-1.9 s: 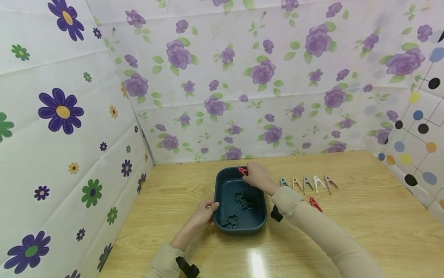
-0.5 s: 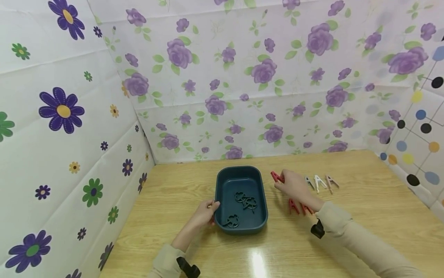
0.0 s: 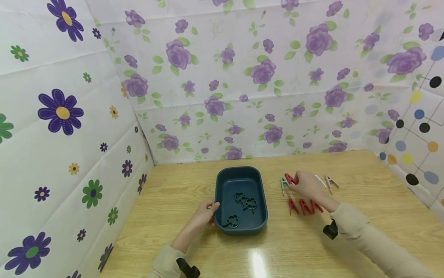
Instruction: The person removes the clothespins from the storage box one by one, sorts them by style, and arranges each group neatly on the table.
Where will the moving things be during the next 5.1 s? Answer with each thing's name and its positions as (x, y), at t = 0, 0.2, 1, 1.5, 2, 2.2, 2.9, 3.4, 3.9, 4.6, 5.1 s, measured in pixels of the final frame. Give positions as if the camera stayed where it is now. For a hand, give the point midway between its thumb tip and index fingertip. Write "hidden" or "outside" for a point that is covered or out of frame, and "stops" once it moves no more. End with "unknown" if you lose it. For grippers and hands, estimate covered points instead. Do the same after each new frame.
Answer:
red clothespin: (291, 179) (297, 184) (318, 194) (325, 200) stops
right hand: (289, 185) (296, 189) (314, 201) (320, 189) (320, 201) (319, 198) (300, 187) (284, 186) (261, 189) (241, 206) (242, 204)

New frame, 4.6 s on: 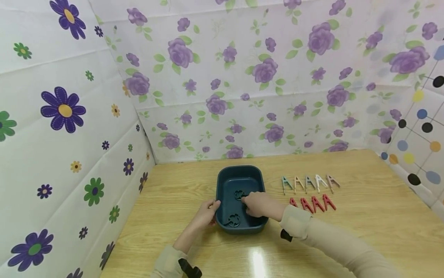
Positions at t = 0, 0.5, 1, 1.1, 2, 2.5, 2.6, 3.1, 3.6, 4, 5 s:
dark green clover-shaped clip: hidden hidden (258, 190) (266, 191) (301, 226) stops
dark green clover-shaped clip: (232, 220) (232, 220) (232, 220) (232, 220) (232, 220) (232, 220) (232, 220) (232, 220) (230, 220) (235, 217) (241, 205)
right hand: (242, 205) (243, 203) (255, 189) (262, 191) (294, 222) (279, 206) (273, 203) (243, 209) (227, 220) (234, 218) (242, 204)

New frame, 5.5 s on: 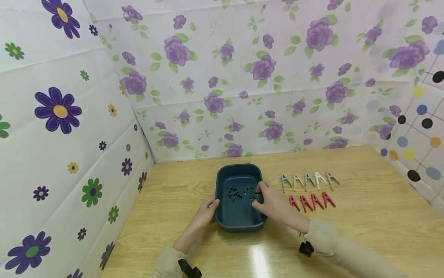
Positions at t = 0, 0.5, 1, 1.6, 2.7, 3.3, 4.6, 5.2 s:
dark green clover-shaped clip: (252, 193) (277, 189) (296, 200) (317, 214) hidden hidden (320, 221) (320, 221)
right hand: (252, 195) (276, 194) (294, 204) (311, 220) (297, 208) (263, 196) (230, 193) (229, 193)

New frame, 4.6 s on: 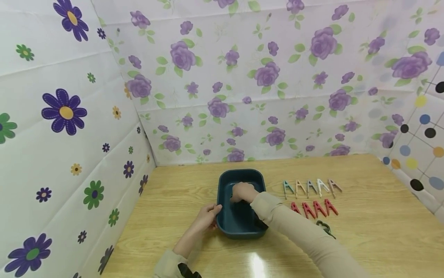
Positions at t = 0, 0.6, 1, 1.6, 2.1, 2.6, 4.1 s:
dark green clover-shaped clip: (232, 198) hidden hidden (255, 180) (280, 183) (296, 189) hidden
right hand: (232, 198) (231, 198) (235, 195) (254, 187) (278, 190) (295, 197) unknown

